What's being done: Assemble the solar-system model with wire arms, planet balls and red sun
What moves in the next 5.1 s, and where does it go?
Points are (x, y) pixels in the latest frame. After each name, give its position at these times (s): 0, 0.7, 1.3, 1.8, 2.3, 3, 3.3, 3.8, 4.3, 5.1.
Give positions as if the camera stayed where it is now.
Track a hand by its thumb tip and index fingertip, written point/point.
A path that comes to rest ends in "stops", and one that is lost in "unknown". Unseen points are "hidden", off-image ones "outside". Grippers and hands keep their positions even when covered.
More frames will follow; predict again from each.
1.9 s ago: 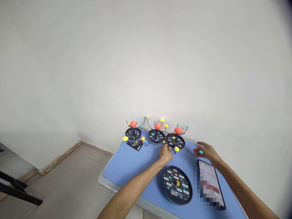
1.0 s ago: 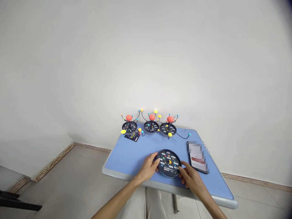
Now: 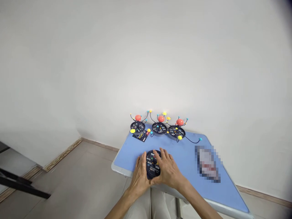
black round printed lid / model base: (154, 164) (154, 161) (177, 164) (171, 163) stops
clear plastic tub of parts: hidden (152, 173) (155, 165) (150, 164) (150, 163) (147, 164) (148, 163) stops
black center post: hidden hidden hidden hidden hidden hidden (151, 155) (167, 167) (175, 188) (182, 183)
left hand: (157, 179)/(145, 152) (156, 180)/(144, 152) (155, 180)/(145, 152) (149, 177)/(142, 152) (150, 178)/(141, 152) (151, 179)/(141, 153) (149, 177)/(140, 152) (151, 178)/(141, 155) (166, 194)/(170, 190) (170, 178)/(176, 187)
right hand: (151, 183)/(154, 151) (154, 173)/(153, 151) (174, 173)/(176, 152) (171, 174)/(171, 153) (167, 166)/(168, 154) (148, 166)/(147, 171) (151, 157)/(153, 162) (167, 162)/(167, 165) (176, 187)/(172, 184) (177, 184)/(175, 182)

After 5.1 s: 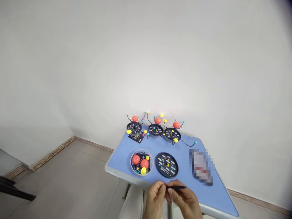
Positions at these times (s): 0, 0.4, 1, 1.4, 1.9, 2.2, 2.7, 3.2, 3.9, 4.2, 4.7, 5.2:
black center post: (176, 187) (175, 159) (170, 160) stops
straight black connector rod: hidden hidden hidden hidden hidden hidden hidden hidden (138, 159) (145, 152) (165, 168) (170, 175)
left hand: (164, 181)/(170, 190) (163, 180)/(168, 173) (164, 176)/(167, 172) (164, 177)/(166, 173) (163, 176)/(166, 173) (163, 176)/(166, 173) (163, 177)/(166, 173) (163, 179)/(166, 172) (123, 180)/(128, 176) (124, 174)/(129, 170) (141, 155)/(143, 160) (142, 154)/(143, 159)
right hand: (171, 188)/(169, 185) (170, 160)/(170, 162) (169, 162)/(167, 164) (169, 162)/(166, 163) (167, 162)/(167, 166) (167, 162)/(166, 167) (167, 163)/(166, 164) (170, 164)/(168, 162) (144, 159)/(141, 163) (147, 154)/(146, 160) (164, 170)/(163, 168) (169, 175)/(168, 176)

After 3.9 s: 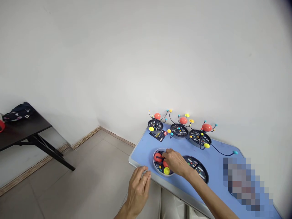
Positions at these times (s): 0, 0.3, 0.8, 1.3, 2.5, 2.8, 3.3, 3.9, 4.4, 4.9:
straight black connector rod: (160, 158) (170, 151) (195, 174) (202, 183) (190, 176) (190, 180) (195, 186) (192, 183) (181, 170) (175, 164)
long curved black wire arm: hidden hidden hidden hidden hidden hidden hidden (168, 145) (174, 159) (182, 163)
left hand: (147, 175)/(153, 173) (149, 170)/(154, 167) (163, 154)/(166, 159) (165, 153)/(166, 158) (159, 156)/(162, 157) (161, 166)/(161, 171) (160, 167)/(161, 172) (173, 148)/(170, 150) (181, 162)/(182, 160) (170, 156)/(173, 158)
right hand: (167, 158)/(163, 161) (172, 154)/(170, 160) (195, 176)/(191, 173) (202, 183)/(198, 183) (188, 178)/(186, 181) (189, 180)/(186, 182) (195, 185)/(191, 184) (194, 183)/(186, 176) (183, 170)/(177, 175) (193, 173)/(182, 170)

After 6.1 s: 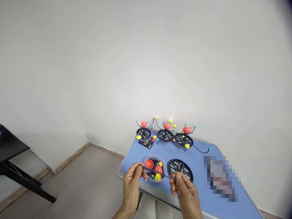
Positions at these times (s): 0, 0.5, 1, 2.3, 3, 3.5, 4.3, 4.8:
straight black connector rod: (150, 171) (163, 189) (164, 188) (164, 187) (161, 183) (163, 184) (165, 187) (169, 190)
long curved black wire arm: (169, 178) (168, 180) (168, 180) (191, 187) (197, 186) (196, 186) (194, 190) (195, 189)
left hand: (142, 164)/(145, 166) (159, 176)/(160, 175) (160, 176)/(160, 177) (162, 189)/(162, 182) (155, 183)/(157, 180) (157, 182)/(158, 181) (161, 185)/(161, 187) (166, 189)/(166, 190)
right hand: (177, 172)/(171, 176) (175, 175)/(170, 179) (175, 177)/(170, 181) (181, 188)/(177, 188) (186, 184)/(181, 185) (184, 185)/(179, 185) (181, 187)/(177, 188) (183, 187)/(180, 189)

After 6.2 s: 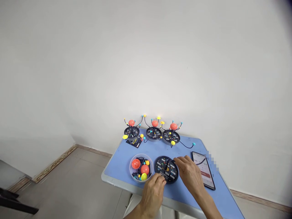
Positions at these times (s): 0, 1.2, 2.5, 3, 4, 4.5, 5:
straight black connector rod: (172, 161) hidden (170, 166) stops
long curved black wire arm: (196, 164) (183, 158) (181, 159) stops
short curved black wire arm: hidden hidden hidden hidden (138, 153) (142, 161) (142, 158)
left hand: (163, 179)/(168, 181) (160, 168)/(165, 168) (136, 170)/(144, 166) (138, 159)/(140, 163) (137, 153)/(138, 156) (140, 162)/(142, 165) (144, 157)/(142, 162)
right hand: (179, 161)/(174, 164) (174, 166)/(167, 167) (164, 188)/(160, 183) (163, 189)/(157, 186) (163, 192)/(157, 189) (159, 188)/(153, 186) (154, 180)/(151, 176)

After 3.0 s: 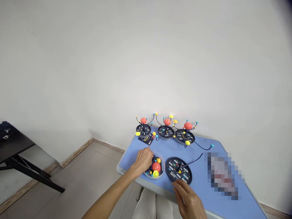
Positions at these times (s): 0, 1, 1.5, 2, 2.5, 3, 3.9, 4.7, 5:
short curved black wire arm: hidden (150, 149) (154, 158) (155, 154) (160, 156) (164, 162) (157, 166) hidden hidden
left hand: (150, 155)/(152, 159) (149, 150)/(150, 153) (152, 158)/(154, 162) (156, 154)/(155, 159) (158, 158)/(159, 157) (154, 165)/(157, 161) (147, 167)/(146, 172) (145, 170)/(144, 173) (146, 169)/(143, 169)
right hand: (176, 188)/(170, 184) (176, 190)/(170, 187) (172, 186)/(166, 183) (168, 177)/(163, 173) (162, 159)/(159, 164) (165, 165)/(162, 167) (161, 165)/(159, 170) (158, 165)/(156, 172) (159, 168)/(156, 174)

